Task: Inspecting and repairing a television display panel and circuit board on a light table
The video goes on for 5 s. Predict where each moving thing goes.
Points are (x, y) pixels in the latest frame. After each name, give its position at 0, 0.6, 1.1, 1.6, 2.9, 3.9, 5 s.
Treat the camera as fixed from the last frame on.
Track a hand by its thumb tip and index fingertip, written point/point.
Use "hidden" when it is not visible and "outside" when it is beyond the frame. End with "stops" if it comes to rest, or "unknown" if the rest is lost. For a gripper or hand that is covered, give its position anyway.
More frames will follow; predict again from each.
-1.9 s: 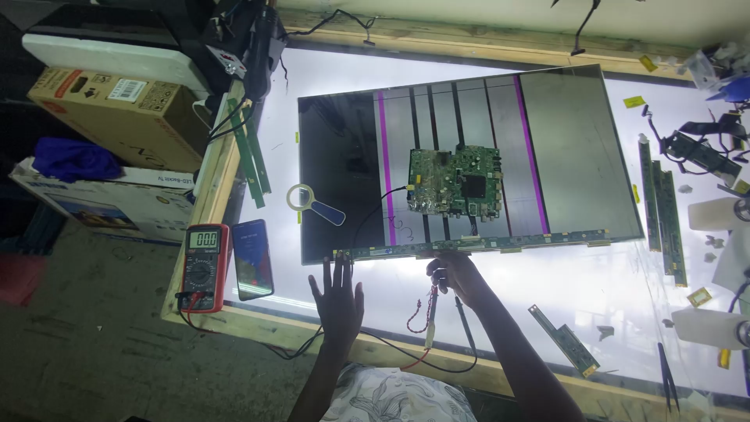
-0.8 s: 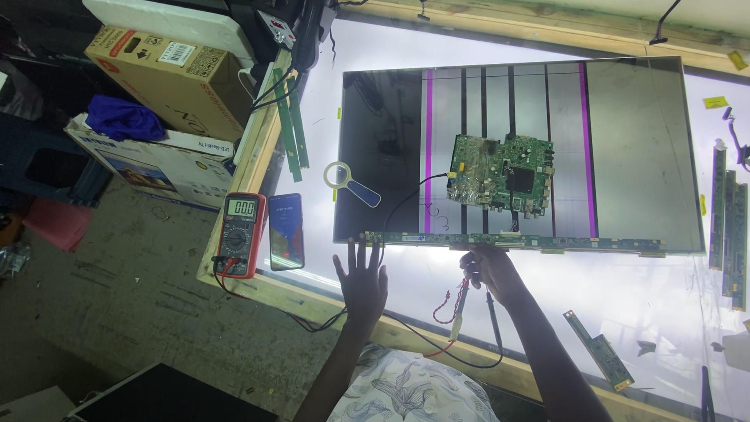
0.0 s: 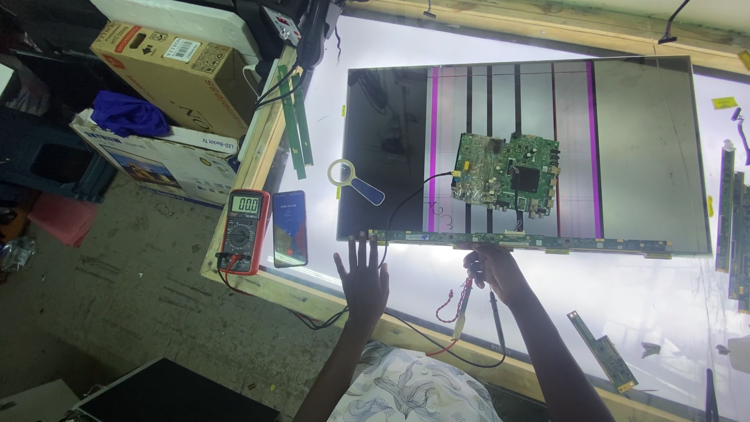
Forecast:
left hand: (383, 264)/(374, 237) (385, 265)/(385, 238) (383, 262)/(383, 238) (385, 262)/(385, 238) (385, 264)/(378, 238) (428, 285)/(431, 289) (427, 285)/(428, 285)

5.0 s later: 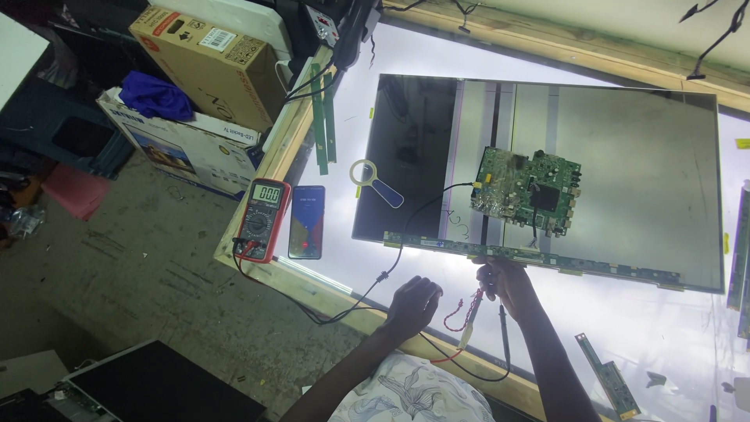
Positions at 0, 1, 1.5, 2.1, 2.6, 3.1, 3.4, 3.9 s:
left hand: (438, 292)/(439, 293) (413, 287)/(424, 289) (352, 276)/(361, 282) (424, 293)/(427, 303) (436, 289)/(435, 299) stops
right hand: (488, 258)/(475, 260) (500, 325)/(489, 329) (496, 358)/(483, 366) (569, 379)/(558, 377) (569, 371)/(558, 373) stops

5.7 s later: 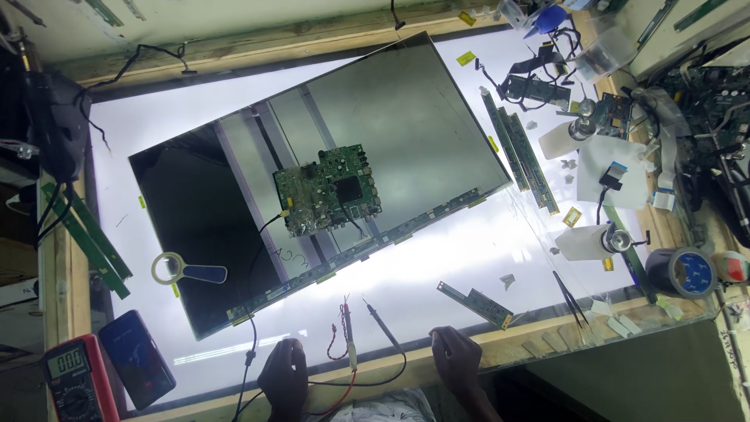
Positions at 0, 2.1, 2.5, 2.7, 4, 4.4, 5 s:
black smartphone: (137, 359) (137, 359) (137, 359) (137, 359) (137, 359) (134, 364) (152, 364)

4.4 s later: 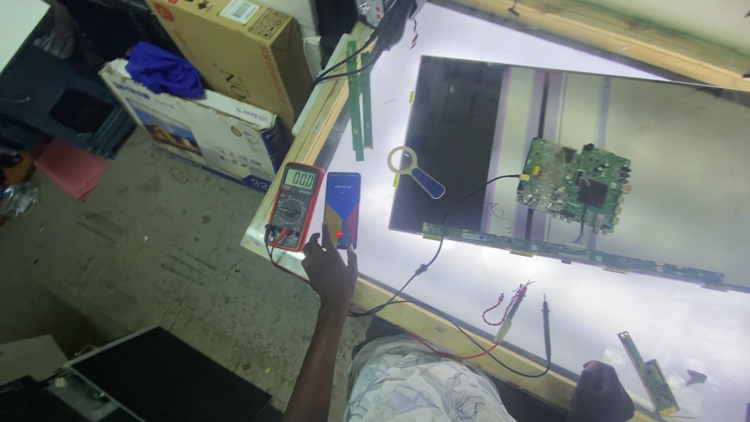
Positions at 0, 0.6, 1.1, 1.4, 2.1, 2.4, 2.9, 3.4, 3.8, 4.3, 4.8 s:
black smartphone: (341, 211) (380, 220) (512, 305) (523, 320) (516, 324) (515, 326) (509, 323) stops
left hand: (348, 246)/(324, 226) (395, 265)/(358, 237) (501, 380)/(473, 317) (490, 382)/(481, 339) (490, 397)/(476, 345) (488, 396)/(476, 348) (481, 391)/(470, 345) (476, 385)/(462, 339) (477, 384)/(465, 340) (476, 383)/(466, 341) (483, 386)/(470, 338)

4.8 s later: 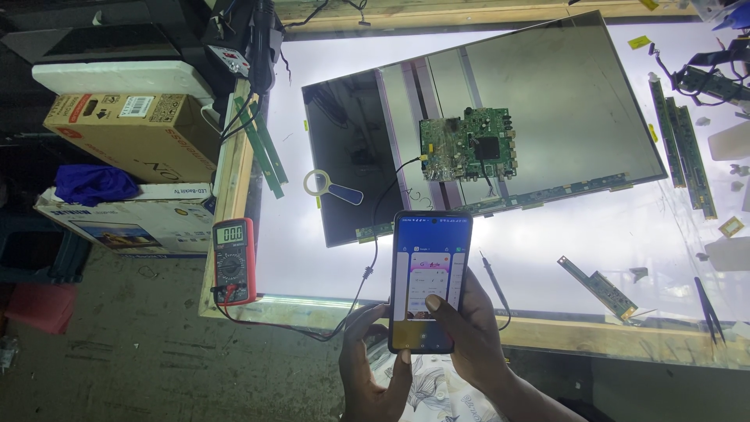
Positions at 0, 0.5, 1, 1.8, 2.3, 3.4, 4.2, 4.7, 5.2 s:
left hand: (406, 347)/(380, 310) (414, 352)/(382, 305) (439, 348)/(384, 298) (426, 354)/(383, 300) (429, 351)/(384, 299) (440, 349)/(387, 303) (420, 304)/(390, 257) (393, 306)/(365, 265) (395, 307)/(373, 268)
right hand: (431, 296)/(438, 262) (446, 296)/(442, 257) (452, 293)/(445, 256) (452, 292)/(444, 257) (450, 293)/(444, 258) (460, 292)/(447, 262) (448, 294)/(440, 268) (443, 296)/(433, 263) (442, 297)/(434, 261)

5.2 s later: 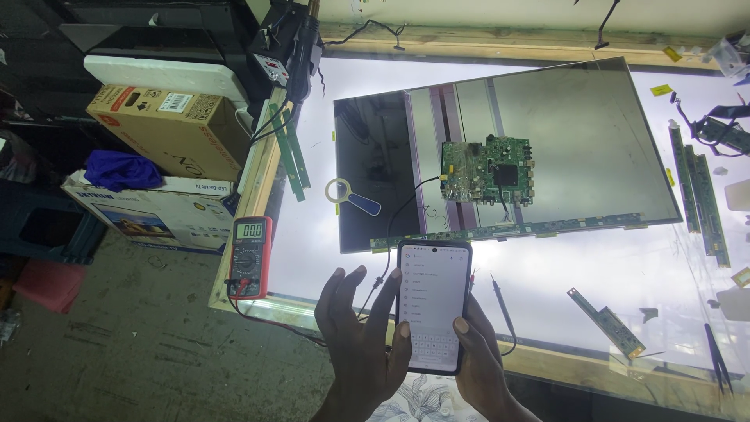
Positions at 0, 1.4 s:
left hand: (408, 318)/(390, 277) (358, 349)/(368, 336)

